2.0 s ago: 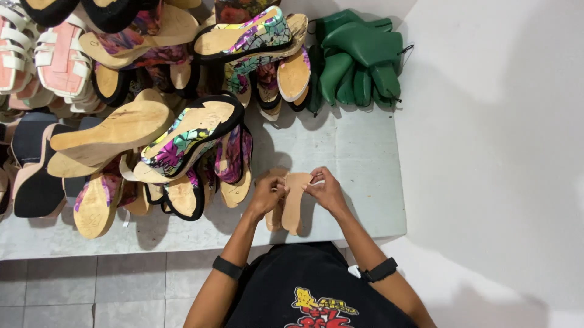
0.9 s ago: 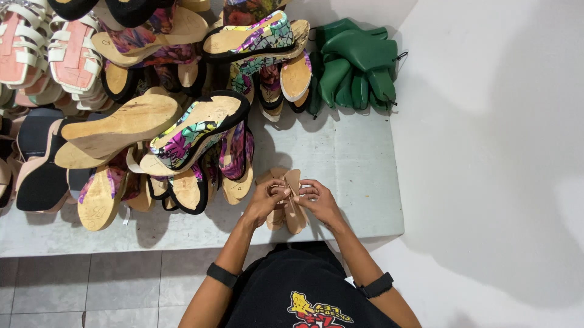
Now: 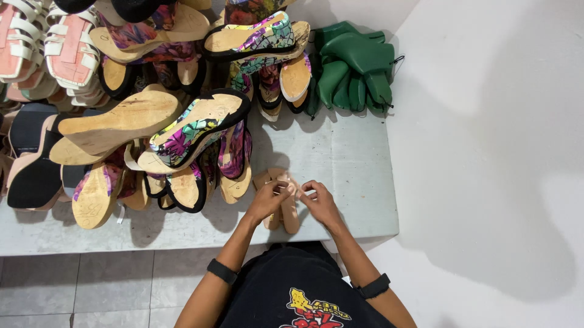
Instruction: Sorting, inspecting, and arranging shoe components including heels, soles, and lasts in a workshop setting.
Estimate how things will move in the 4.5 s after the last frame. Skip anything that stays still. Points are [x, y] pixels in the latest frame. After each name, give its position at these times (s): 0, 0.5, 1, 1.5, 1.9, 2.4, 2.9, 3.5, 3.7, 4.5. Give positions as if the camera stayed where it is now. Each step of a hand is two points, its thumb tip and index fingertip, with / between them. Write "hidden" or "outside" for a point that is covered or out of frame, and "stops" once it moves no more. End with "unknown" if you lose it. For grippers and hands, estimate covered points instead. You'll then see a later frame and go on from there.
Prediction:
tan insole with gold lettering: [289, 190] [290, 197] [290, 178] [279, 146] [284, 145] stops
tan insole with gold lettering: hidden hidden hidden hidden [287, 208] [286, 209] [283, 205] [290, 203] [291, 200] [304, 194]
tan insole: hidden hidden hidden hidden hidden hidden hidden hidden [283, 215] [286, 203]
left hand: [290, 190]/[283, 184] [284, 190]/[284, 186] [292, 181]/[290, 172] [277, 159]/[272, 155] [268, 190]/[265, 182] [272, 187]/[269, 186] [273, 184]/[272, 186] [276, 182]/[277, 185] [277, 183]/[277, 184] [268, 185]/[267, 184]
right hand: [300, 193]/[302, 190] [296, 204]/[298, 193] [300, 177]/[299, 172] [292, 156]/[297, 145] [289, 186]/[290, 179] [289, 192]/[289, 186] [291, 185]/[294, 179] [297, 179]/[297, 175] [295, 180]/[299, 175] [300, 172]/[303, 175]

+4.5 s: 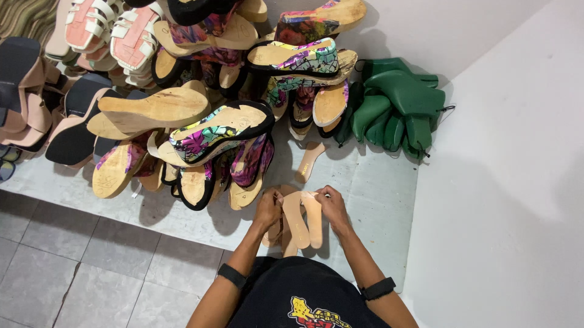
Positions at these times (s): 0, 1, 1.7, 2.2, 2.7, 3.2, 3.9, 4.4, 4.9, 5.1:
tan insole with gold lettering: [314, 220] [324, 202] [312, 186] [307, 186] [307, 166] [313, 153] [311, 149] [308, 163] stops
tan insole: [296, 220] [291, 234] [291, 234] [291, 234] [291, 234] [291, 234] [291, 234] [293, 236] [292, 228] [295, 224]
left hand: [281, 200]/[281, 200] [317, 214]/[304, 191] [307, 191]/[314, 190] [308, 189]/[308, 181] [309, 167]/[303, 165] [306, 160]/[304, 156] [303, 159]/[300, 154] [290, 191]/[290, 187] [286, 210]/[281, 203] [287, 208]/[285, 202]
right hand: [316, 196]/[317, 200] [333, 182]/[337, 184] [322, 179]/[334, 168] [322, 179]/[322, 179] [311, 179]/[313, 178] [314, 166]/[316, 165] [315, 162]/[318, 155] [305, 205]/[305, 202] [294, 227]/[298, 218] [287, 227]/[297, 210]

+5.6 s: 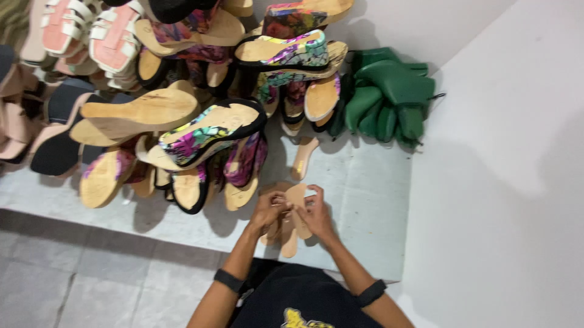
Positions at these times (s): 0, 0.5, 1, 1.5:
tan insole: [299, 210] [299, 207] [298, 197] [312, 190]
left hand: [287, 206]/[285, 200] [295, 198]/[293, 190] [291, 188]/[290, 184] [279, 202]/[275, 197]
right hand: [293, 210]/[305, 190] [294, 206]/[297, 195] [301, 194]/[301, 190] [315, 184]/[316, 186]

